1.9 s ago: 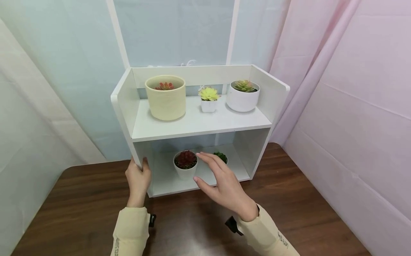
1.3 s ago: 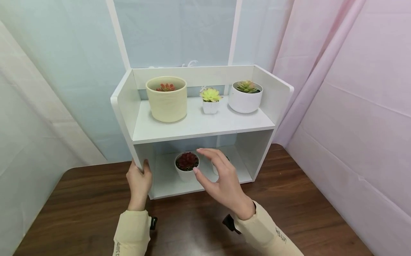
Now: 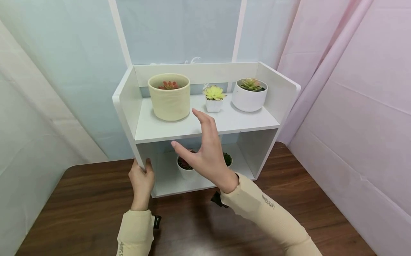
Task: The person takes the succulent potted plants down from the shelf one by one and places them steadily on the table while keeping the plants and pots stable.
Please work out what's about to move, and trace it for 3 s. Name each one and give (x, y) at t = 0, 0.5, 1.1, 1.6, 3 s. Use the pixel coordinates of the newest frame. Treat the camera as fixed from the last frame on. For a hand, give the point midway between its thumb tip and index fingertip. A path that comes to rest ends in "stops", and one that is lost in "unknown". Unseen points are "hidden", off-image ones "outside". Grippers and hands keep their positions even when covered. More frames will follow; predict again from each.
right hand: (186, 126) (180, 121) (182, 110) (184, 104) (178, 97)

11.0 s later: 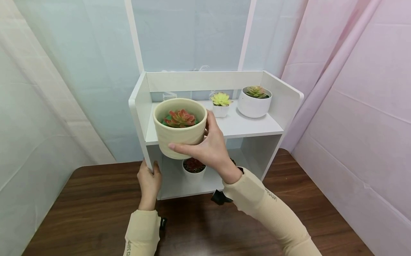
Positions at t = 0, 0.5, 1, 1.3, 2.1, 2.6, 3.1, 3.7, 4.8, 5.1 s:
large cream pot with red succulent: (180, 127) (182, 131) (183, 134) (184, 137) (184, 144) (183, 148) (183, 152) (185, 156) (188, 166) (188, 168)
right hand: (184, 127) (186, 131) (187, 134) (188, 137) (190, 144) (189, 148) (189, 152) (190, 157) (193, 166) (193, 169)

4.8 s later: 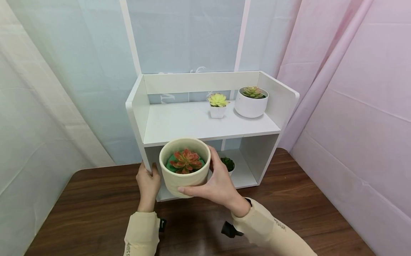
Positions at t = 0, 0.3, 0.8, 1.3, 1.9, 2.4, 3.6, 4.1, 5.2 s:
large cream pot with red succulent: (185, 166) (186, 169) (186, 172) (186, 176) (187, 178) (188, 181) (187, 188) (186, 192) (188, 198)
right hand: (190, 167) (191, 169) (191, 173) (191, 177) (192, 179) (192, 182) (193, 188) (192, 193) (193, 198)

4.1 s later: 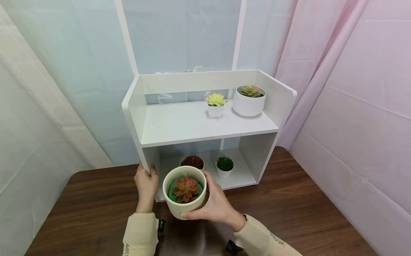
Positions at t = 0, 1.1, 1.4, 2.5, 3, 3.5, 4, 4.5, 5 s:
large cream pot with red succulent: (184, 192) (186, 198) (187, 199) (190, 202) (188, 205) (188, 208) (188, 209) stops
right hand: (190, 193) (191, 198) (192, 199) (194, 202) (193, 205) (193, 208) stops

